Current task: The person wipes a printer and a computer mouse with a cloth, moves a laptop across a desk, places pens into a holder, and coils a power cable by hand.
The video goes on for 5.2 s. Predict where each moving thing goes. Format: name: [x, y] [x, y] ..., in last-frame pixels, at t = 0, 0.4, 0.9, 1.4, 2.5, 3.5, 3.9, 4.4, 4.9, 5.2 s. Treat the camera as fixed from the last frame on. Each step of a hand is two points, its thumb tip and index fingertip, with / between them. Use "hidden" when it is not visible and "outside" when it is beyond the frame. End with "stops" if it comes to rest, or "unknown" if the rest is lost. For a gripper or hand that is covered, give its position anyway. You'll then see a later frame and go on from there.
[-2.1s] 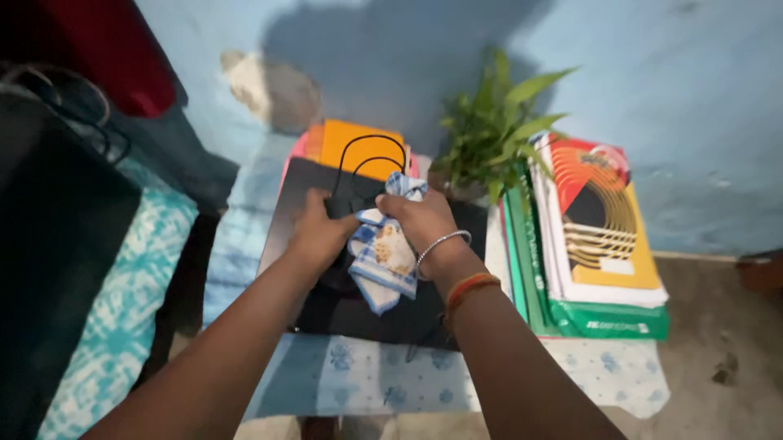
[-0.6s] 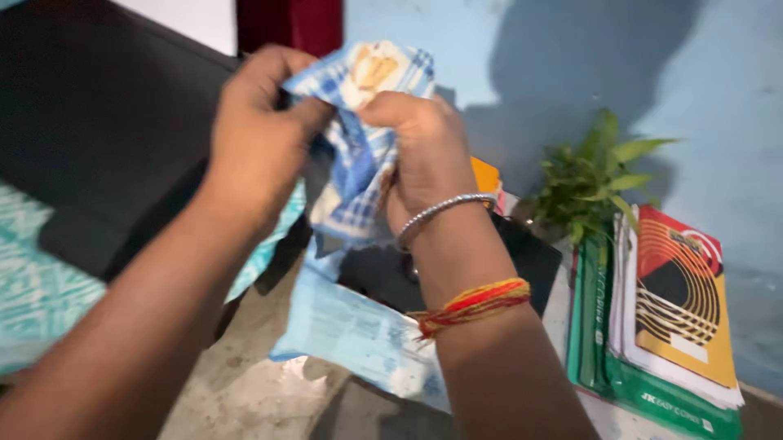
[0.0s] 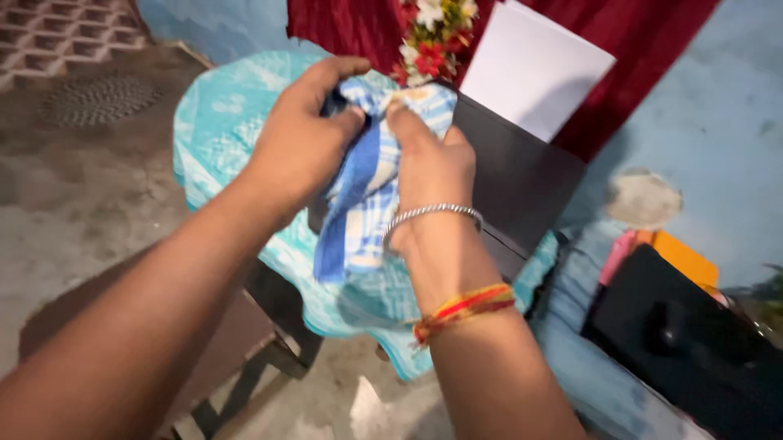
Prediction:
blue and white checked cloth: [371, 171] [239, 143] [261, 129] [260, 152] [348, 228] [417, 299] [321, 211] [291, 132] [300, 127] [278, 59]
left hand: [358, 115]/[364, 65] [227, 101]/[234, 78] [235, 146]/[244, 110] [251, 179]/[266, 155] [330, 237]/[341, 206] [324, 235]/[337, 205] [289, 165]/[309, 151] [238, 94]/[252, 77] [230, 81]/[244, 71] [248, 47]/[261, 54]
right hand: [395, 106]/[393, 107] [255, 99]/[265, 84] [257, 140]/[258, 124] [256, 164]/[258, 141] [343, 235]/[346, 227] [407, 294]/[413, 296] [310, 187]/[330, 172] [290, 131]/[304, 120] [302, 122]/[310, 116] [279, 74]/[280, 55]

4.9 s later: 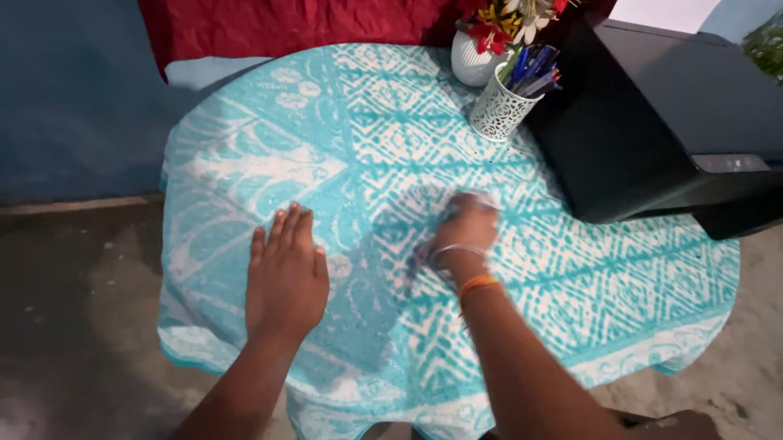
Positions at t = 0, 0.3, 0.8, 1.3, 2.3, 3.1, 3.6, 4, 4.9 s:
blue and white checked cloth: [455, 220] [391, 154] [436, 161] [508, 138] [341, 116] [331, 124] [344, 144] [365, 138] [333, 175]
left hand: [317, 250]/[304, 214] [312, 170]/[318, 165] [422, 110]/[432, 78] [429, 163]/[421, 123] [325, 157]/[312, 140] [229, 166]/[212, 129] [215, 167]/[204, 137] [192, 171]/[197, 153] [291, 195]/[286, 172]
right hand: [451, 213]/[452, 197] [408, 176]/[399, 145] [440, 178]/[440, 152] [490, 170]/[481, 142] [345, 143]/[340, 109] [320, 160]/[309, 126] [332, 180]/[320, 147] [352, 143]/[360, 130] [327, 235]/[308, 193]

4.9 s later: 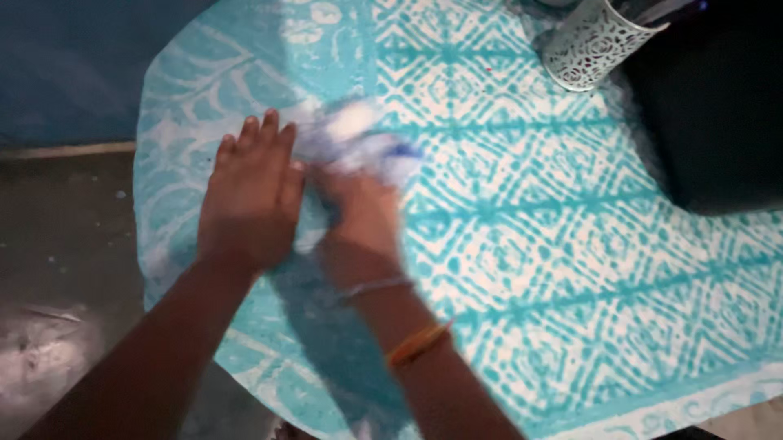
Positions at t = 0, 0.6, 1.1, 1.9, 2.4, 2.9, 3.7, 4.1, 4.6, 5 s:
blue and white checked cloth: [355, 141] [459, 133] [439, 115] [155, 163] [234, 168] hidden [538, 16] outside [483, 2] outside
left hand: [294, 168]/[287, 131] [399, 159]/[400, 103] [284, 151]/[266, 95] outside/[1, 86] [194, 53]/[200, 14] unknown
right hand: [344, 225]/[317, 165] [442, 192]/[433, 146] [417, 192]/[404, 138] [170, 186]/[140, 167] [235, 181]/[195, 138] unknown

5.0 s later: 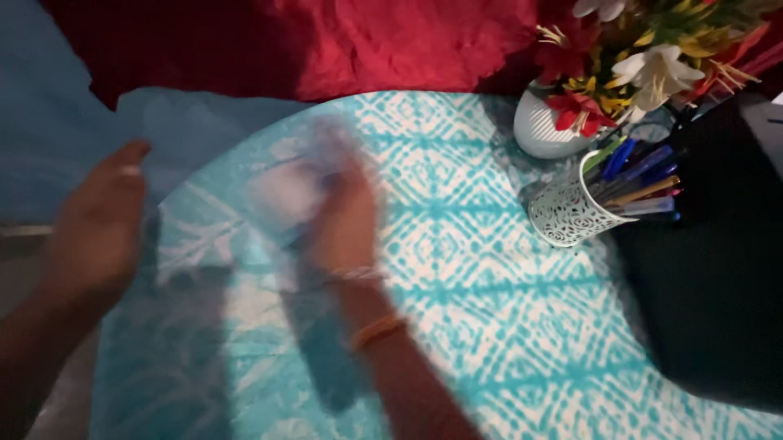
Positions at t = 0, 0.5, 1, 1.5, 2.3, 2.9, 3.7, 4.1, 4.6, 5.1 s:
blue and white checked cloth: [303, 183] [365, 130] [361, 92] [403, 102] [526, 199] [627, 311] [553, 394] [553, 394] [553, 394] [483, 261]
white lattice pen holder with pens: [582, 202] [582, 202] [582, 202] [582, 202] [582, 202] [582, 202] [585, 227] [572, 240] [509, 199] [386, 169]
left hand: [132, 182]/[132, 158] [287, 162]/[275, 126] [293, 178]/[282, 130] [290, 174]/[281, 130] [370, 210]/[365, 164] [474, 258]/[471, 219] [581, 287]/[617, 240] [584, 286]/[603, 255] [536, 247]/[535, 220] [408, 205]/[398, 177]
right hand: [322, 187]/[322, 150] [364, 145]/[364, 118] [362, 142]/[357, 98] [390, 119]/[386, 105] [508, 244]/[498, 198] [546, 323]/[551, 294] [595, 278]/[611, 248] [612, 287]/[611, 262] [591, 284]/[617, 236] [474, 291]/[495, 265]

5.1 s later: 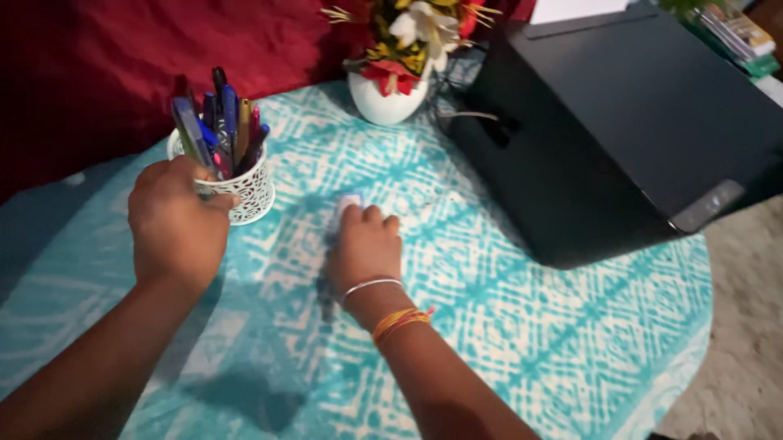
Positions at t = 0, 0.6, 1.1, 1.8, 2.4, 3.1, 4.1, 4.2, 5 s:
blue and white checked cloth: [346, 214] [328, 269] stops
white lattice pen holder with pens: [229, 174] [218, 179] [426, 63] [775, 65] outside outside hidden hidden hidden
left hand: [236, 201]/[210, 181] [215, 199]/[187, 181] [408, 93]/[387, 37] [739, 75]/[752, 43] [750, 77]/[761, 47] outside unknown
right hand: [345, 243]/[353, 213] [293, 221]/[325, 143] [438, 87]/outside [752, 81]/outside [742, 89]/outside outside unknown

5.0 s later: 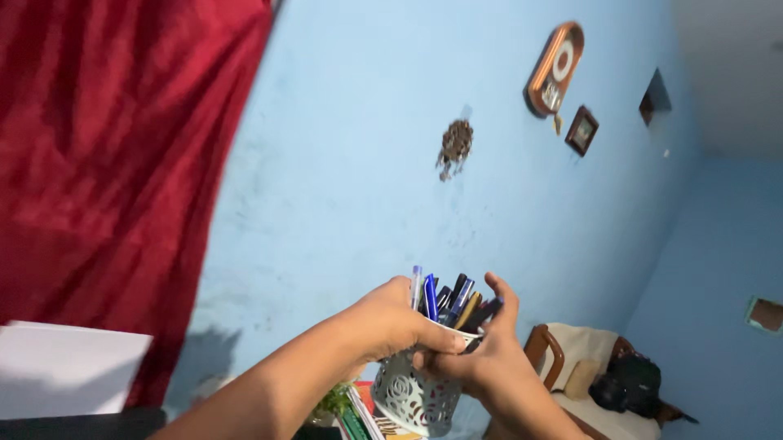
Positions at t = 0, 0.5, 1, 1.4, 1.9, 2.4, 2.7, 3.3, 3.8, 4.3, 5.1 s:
white lattice pen holder with pens: [425, 367] [451, 327] [437, 348] [432, 361] [435, 363] [435, 363] hidden hidden hidden hidden hidden
left hand: [459, 344]/[455, 329] [443, 360]/[431, 340] [414, 400]/[394, 379] [404, 411]/[382, 391] [397, 415]/[381, 390] [428, 336]/[423, 295] [493, 290]/[507, 209] unknown
right hand: [430, 348]/[494, 281] [435, 369]/[451, 332] [401, 406]/[406, 375] [388, 416]/[396, 387] [405, 419]/[418, 383] [437, 330]/[437, 287] [488, 284]/[497, 216] unknown

